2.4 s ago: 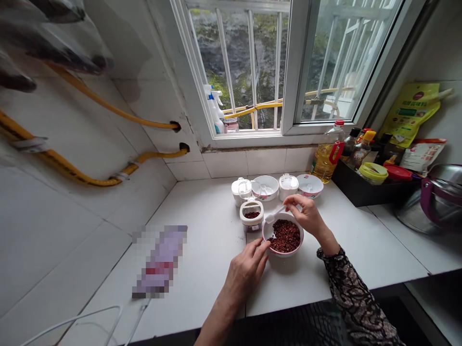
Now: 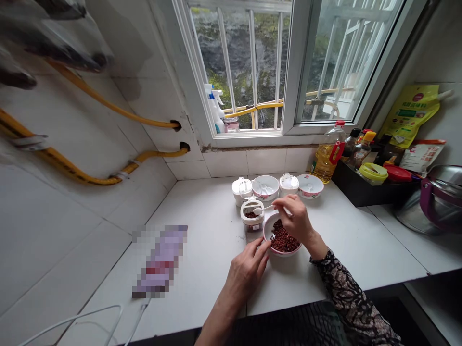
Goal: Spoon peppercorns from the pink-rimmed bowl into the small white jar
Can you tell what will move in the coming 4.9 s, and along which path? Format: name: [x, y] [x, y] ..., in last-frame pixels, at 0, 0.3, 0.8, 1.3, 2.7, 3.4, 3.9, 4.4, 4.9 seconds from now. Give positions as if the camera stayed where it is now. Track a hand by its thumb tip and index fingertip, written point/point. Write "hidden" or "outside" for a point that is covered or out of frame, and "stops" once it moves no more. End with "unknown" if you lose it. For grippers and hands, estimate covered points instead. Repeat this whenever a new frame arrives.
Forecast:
small white plastic spoon: [264, 209] [277, 221] [276, 230] [279, 226] [277, 225] [278, 227] [278, 229] [280, 224] [279, 219]
right hand: [277, 205]/[271, 208] [286, 210]/[281, 214] [286, 216]/[281, 219] [289, 212]/[285, 214] [284, 214]/[279, 218] [288, 212]/[284, 214] [287, 216]/[283, 218] [290, 212]/[286, 214] [289, 207]/[287, 208]

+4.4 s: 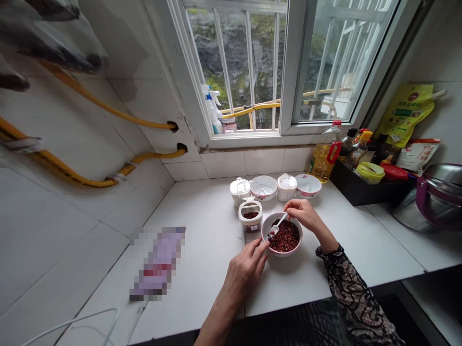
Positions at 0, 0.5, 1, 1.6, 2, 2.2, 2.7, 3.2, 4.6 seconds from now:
small white plastic spoon: [278, 224] [277, 219] [267, 208] [281, 221] [280, 221] [277, 227] stops
right hand: [287, 211]/[284, 213] [287, 207]/[285, 208] [281, 205]/[273, 208] [288, 214]/[282, 220] [289, 211]/[283, 216] [287, 214]/[282, 218] [286, 214]/[281, 218] [288, 212]/[285, 214] [287, 211]/[283, 213]

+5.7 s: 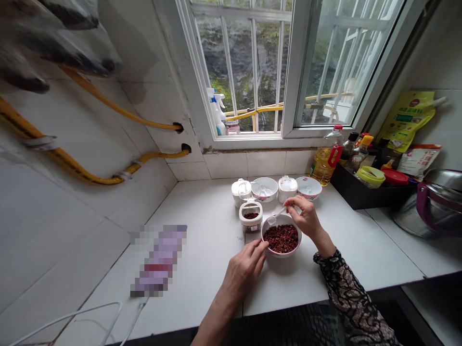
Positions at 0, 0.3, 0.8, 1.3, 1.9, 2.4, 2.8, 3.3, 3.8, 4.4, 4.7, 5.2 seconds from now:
small white plastic spoon: [276, 215] [276, 223] [278, 222] [279, 224] [279, 225] [263, 206] [282, 215] [278, 222] [277, 220] [259, 210] [279, 217] [277, 223]
right hand: [288, 204]/[283, 208] [283, 213]/[278, 216] [289, 210]/[284, 211] [289, 211]/[284, 214] [289, 212]/[285, 213] [273, 204]/[268, 206] [290, 206]/[285, 210] [289, 210]/[285, 212] [287, 209]/[285, 210] [273, 209]/[267, 211] [290, 206]/[285, 209] [287, 211]/[283, 213]

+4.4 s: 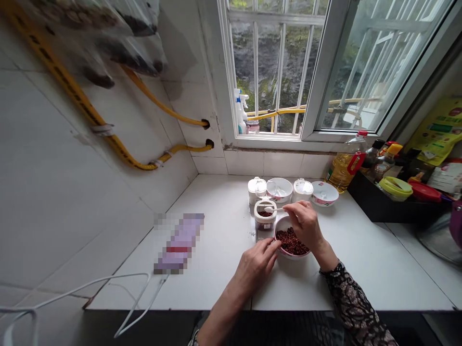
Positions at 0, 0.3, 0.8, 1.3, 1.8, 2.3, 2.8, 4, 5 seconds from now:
small white plastic spoon: [275, 210] [293, 219] [291, 225] [290, 224] [275, 208] [294, 223] [291, 224] [287, 211] [290, 226]
right hand: [289, 210]/[283, 212] [305, 210]/[301, 212] [302, 215]/[298, 216] [302, 214]/[299, 214] [287, 209]/[279, 212] [302, 214]/[296, 217] [304, 214]/[299, 215] [298, 205]/[296, 205] [300, 216]/[293, 219]

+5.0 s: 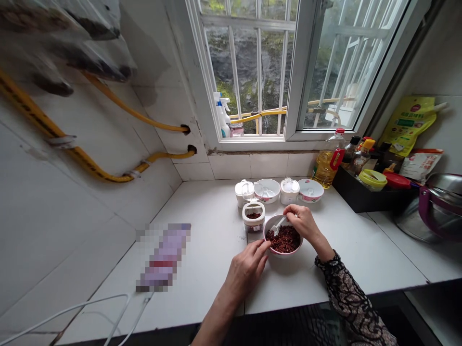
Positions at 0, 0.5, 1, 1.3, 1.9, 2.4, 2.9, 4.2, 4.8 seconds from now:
small white plastic spoon: [279, 225] [280, 223] [267, 205] [266, 208] [279, 225] [278, 221] [262, 207] [279, 222] [277, 225]
right hand: [288, 214]/[282, 218] [291, 212]/[286, 214] [281, 201]/[277, 201] [279, 208]/[271, 210] [286, 215]/[281, 218] [290, 211]/[286, 212] [272, 207]/[266, 209] [290, 211]/[285, 213] [287, 214]/[282, 216]

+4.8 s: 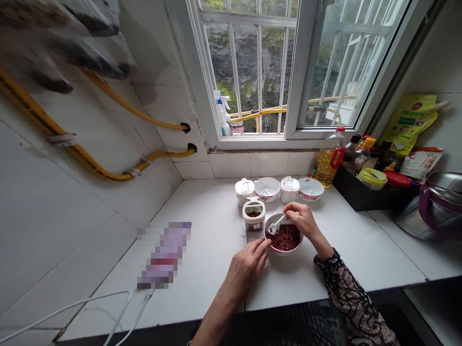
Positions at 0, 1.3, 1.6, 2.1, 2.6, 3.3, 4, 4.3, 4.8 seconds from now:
small white plastic spoon: [277, 223] [279, 224] [280, 223] [278, 222] [267, 205] [278, 226] [280, 219] [268, 203] [279, 212]
right hand: [287, 212]/[283, 215] [289, 213]/[284, 215] [289, 213]/[284, 214] [290, 212]/[286, 212] [278, 203]/[273, 204] [285, 214]/[279, 218] [290, 210]/[287, 210] [282, 198]/[279, 199] [290, 204]/[285, 207]

